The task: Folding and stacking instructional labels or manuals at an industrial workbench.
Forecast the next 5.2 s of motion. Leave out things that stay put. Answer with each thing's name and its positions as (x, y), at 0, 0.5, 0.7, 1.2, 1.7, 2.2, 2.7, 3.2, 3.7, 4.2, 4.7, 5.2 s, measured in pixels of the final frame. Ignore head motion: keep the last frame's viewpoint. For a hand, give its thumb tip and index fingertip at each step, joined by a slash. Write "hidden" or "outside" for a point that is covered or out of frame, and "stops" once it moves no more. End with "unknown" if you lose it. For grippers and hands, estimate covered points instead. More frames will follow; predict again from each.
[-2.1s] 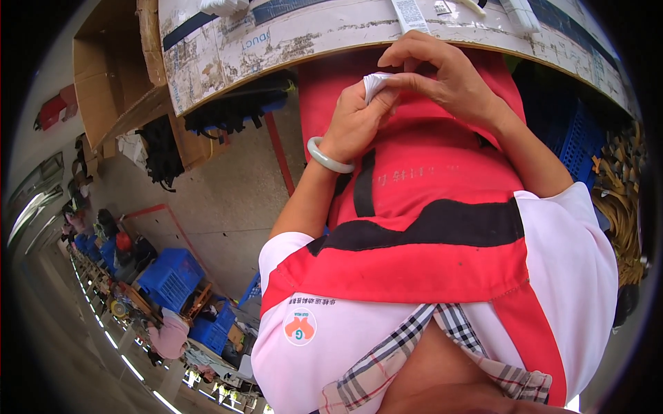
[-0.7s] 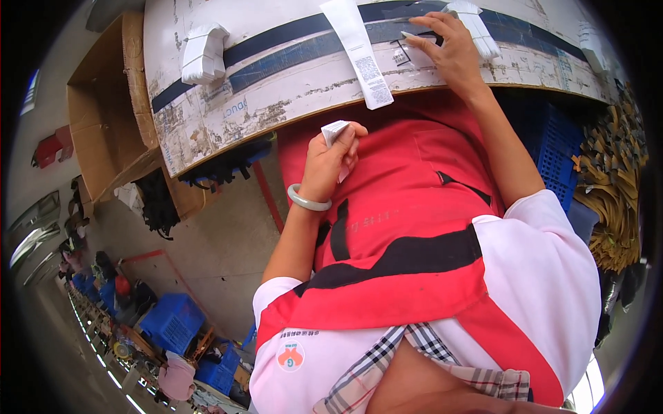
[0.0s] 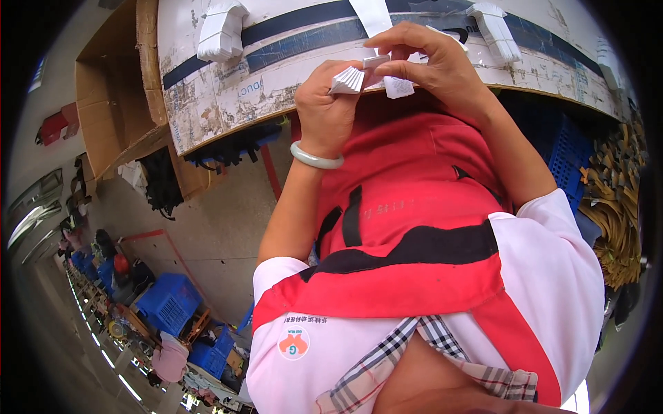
stack of folded white labels: (348, 81) (344, 88) (345, 91) (357, 102) (341, 19) (353, 43) (358, 71) (351, 76) (347, 82) (363, 98) (369, 112) (368, 119)
white printed label: (374, 69) (371, 95) (372, 101) (373, 127) hidden hidden hidden hidden hidden hidden hidden hidden
white printed label: hidden hidden hidden (388, 39) (388, 39) (388, 39) (394, 47) (381, 75) (375, 95) (376, 121) hidden hidden
left hand: (368, 79)/(362, 66) (366, 83)/(363, 75) (367, 87)/(365, 80) (372, 89)/(387, 99) (350, 21)/(350, 25) (354, 48)/(358, 46) (370, 76)/(378, 74) (373, 75)/(368, 60) (373, 80)/(367, 69) (380, 82)/(395, 97) (386, 119)/(388, 119) (385, 128)/(387, 126)
right hand: (385, 65)/(378, 56) (381, 79)/(377, 71) (381, 81)/(379, 76) (380, 98)/(381, 98) (405, 18)/(401, 14) (418, 40)/(411, 37) (398, 37)/(390, 25) (390, 66)/(382, 55) (387, 76)/(384, 69) (380, 87)/(381, 90) (393, 112)/(390, 109) (389, 120)/(387, 115)

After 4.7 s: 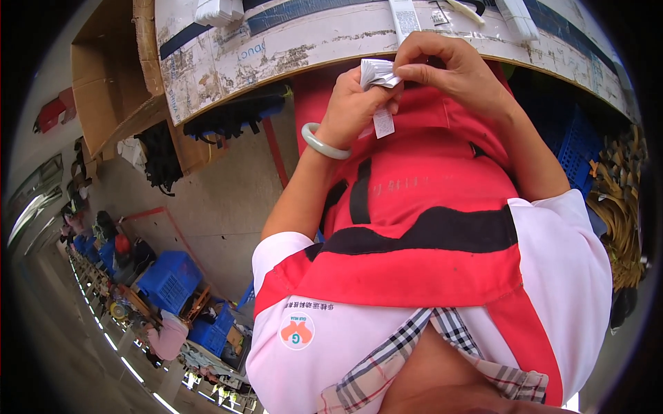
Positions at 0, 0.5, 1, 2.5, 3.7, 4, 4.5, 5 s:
stack of folded white labels: (378, 76) (377, 83) (383, 89) (381, 92) (377, 93) (378, 93) (389, 97) (380, 90)
left hand: (397, 83)/(398, 84) (395, 93)/(397, 92) (399, 95)/(400, 98) (400, 95)/(402, 102) (396, 95)/(399, 103) (396, 94)/(401, 102) (406, 104)/(416, 115) (395, 89)/(403, 99)
right hand: (404, 75)/(401, 72) (400, 84)/(398, 79) (400, 86)/(395, 75) (401, 86)/(403, 80) (398, 89)/(399, 81) (399, 88)/(398, 79) (401, 89)/(401, 93) (394, 105)/(381, 69)

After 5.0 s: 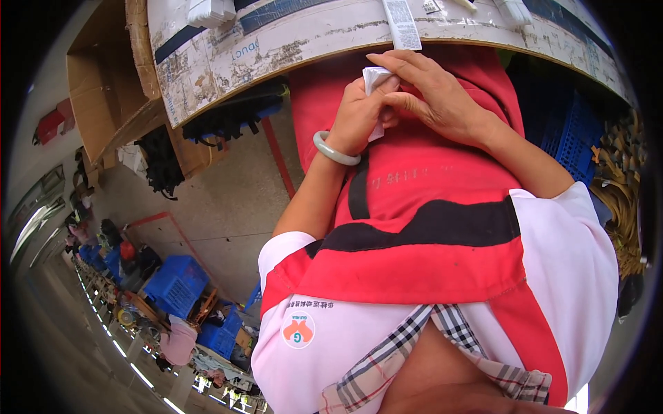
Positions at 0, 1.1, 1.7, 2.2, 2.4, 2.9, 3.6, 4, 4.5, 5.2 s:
stack of folded white labels: (376, 81) (361, 64) (343, 35) (344, 42) (341, 44) (349, 50) (348, 36) (347, 39) (350, 41) (354, 40)
white printed label: (401, 23) outside (370, 33) (378, 41) (376, 47) (381, 80) hidden hidden hidden hidden
white printed label: hidden hidden hidden hidden hidden outside (374, 45) (379, 42) (387, 56) hidden
white printed label: hidden hidden hidden hidden hidden hidden hidden hidden outside (395, 5)
left hand: (392, 78)/(400, 89) (382, 59)/(396, 66) (370, 30)/(365, 20) (372, 37)/(367, 33) (370, 38)/(366, 35) (369, 34)/(389, 53) (370, 27)/(365, 19) (374, 33)/(368, 22) (372, 38)/(373, 36) (378, 38)/(381, 40)
right hand: (391, 95)/(376, 59) outside (389, 18)/(387, 13) (392, 29)/(388, 25) (390, 32)/(385, 26) (385, 46)/(386, 52) (389, 19)/(381, 7) (391, 29)/(387, 24) (393, 34)/(391, 33) outside

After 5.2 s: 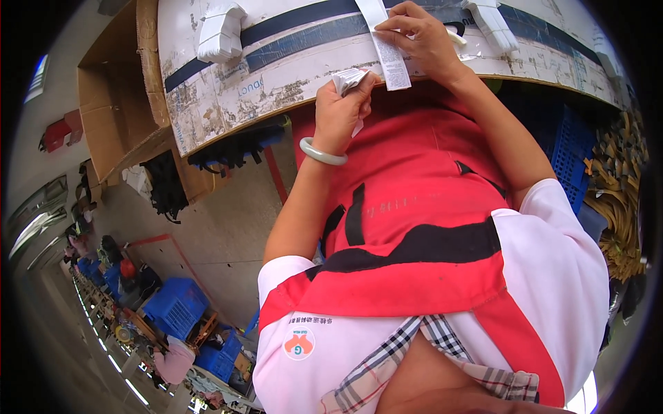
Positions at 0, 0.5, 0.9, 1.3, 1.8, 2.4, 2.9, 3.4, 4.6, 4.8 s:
stack of folded white labels: (348, 81) (347, 84) (342, 81) (358, 103) (365, 128) (386, 138) (379, 135) (364, 125) (340, 89) (346, 92)
white printed label: (385, 46) (375, 90) (383, 111) (371, 130) hidden hidden hidden hidden hidden hidden
white printed label: hidden hidden (386, 57) (386, 57) (386, 57) (386, 57) (386, 57) (386, 57) (369, 95) (373, 95)
left hand: (370, 79)/(374, 80) (362, 83)/(363, 72) (364, 74)/(374, 81) (374, 94)/(388, 103) (384, 123)/(385, 131) (404, 141)/(412, 151) (399, 138)/(407, 150) (381, 121)/(393, 129) (367, 85)/(360, 78) (368, 86)/(364, 81)
right hand: (382, 37)/(382, 30) (384, 67)/(379, 65) (385, 87)/(383, 86) (378, 88)/(372, 85) (388, 150)/(366, 109) (394, 102)/(395, 98) (388, 126)/(390, 121) (433, 28)/(433, 14) (382, 77)/(376, 71) (380, 78)/(378, 76)

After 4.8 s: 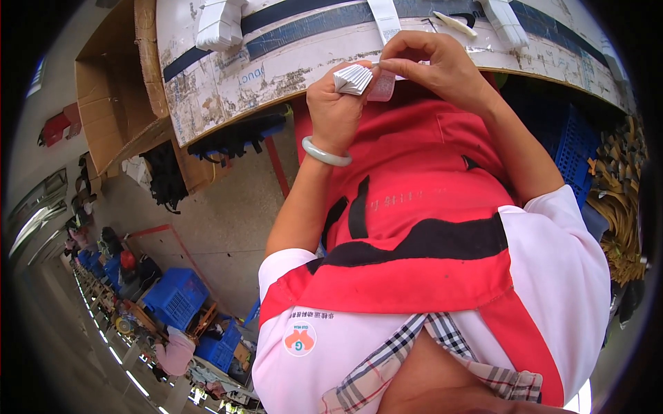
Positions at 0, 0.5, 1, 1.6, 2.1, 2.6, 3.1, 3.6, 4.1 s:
stack of folded white labels: (352, 80) (358, 79) (336, 62) (346, 66) (348, 72) (362, 100) (368, 110) (378, 112) (347, 74)
white printed label: (381, 83) (371, 107) hidden hidden hidden hidden hidden hidden hidden
white printed label: hidden (391, 38) (392, 37) (375, 80) (381, 82) (374, 129) hidden hidden hidden
white printed label: hidden hidden hidden hidden hidden (390, 51) (390, 51) (390, 51) (391, 29)
left hand: (375, 74)/(372, 68) (375, 69)/(391, 78) (363, 54)/(365, 53) (361, 68)/(363, 53) (362, 72)/(366, 65) (378, 92)/(392, 102) (386, 111)/(392, 115) (397, 115)/(405, 127) (371, 71)/(382, 77)
right hand: (388, 66)/(386, 64) (387, 40)/(382, 36) (389, 20)/(388, 15) (387, 54)/(381, 49) (380, 61)/(378, 58) (384, 85)/(377, 84) (383, 126)/(368, 97) (385, 75)/(383, 72) (389, 21)/(383, 10)

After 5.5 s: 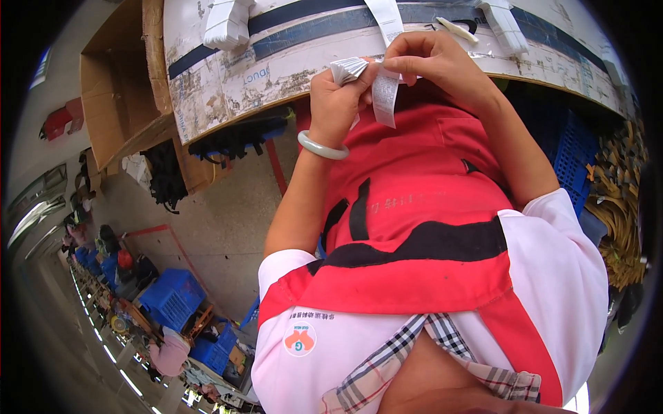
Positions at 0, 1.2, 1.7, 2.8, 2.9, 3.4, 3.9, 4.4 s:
stack of folded white labels: (347, 70) (348, 64) (347, 70) (367, 102) (377, 111) (379, 103) (370, 87) (349, 71)
white printed label: (386, 19) (379, 70) (378, 77) hidden hidden hidden hidden hidden
white printed label: hidden hidden hidden (396, 39) (396, 39) (396, 39) (396, 34) (379, 75)
left hand: (372, 68)/(377, 69) (367, 62)/(367, 54) (369, 70)/(368, 59) (384, 102)/(387, 110) (394, 113)/(393, 129) (400, 106)/(409, 117) (390, 88)/(399, 94) (369, 70)/(368, 60)
right hand: (390, 69)/(389, 73) (390, 47)/(388, 45) (386, 61)/(382, 58) (384, 117)/(367, 88) (388, 114)/(380, 102) (453, 26)/(454, 21) (392, 26)/(390, 16) (390, 57)/(385, 49)

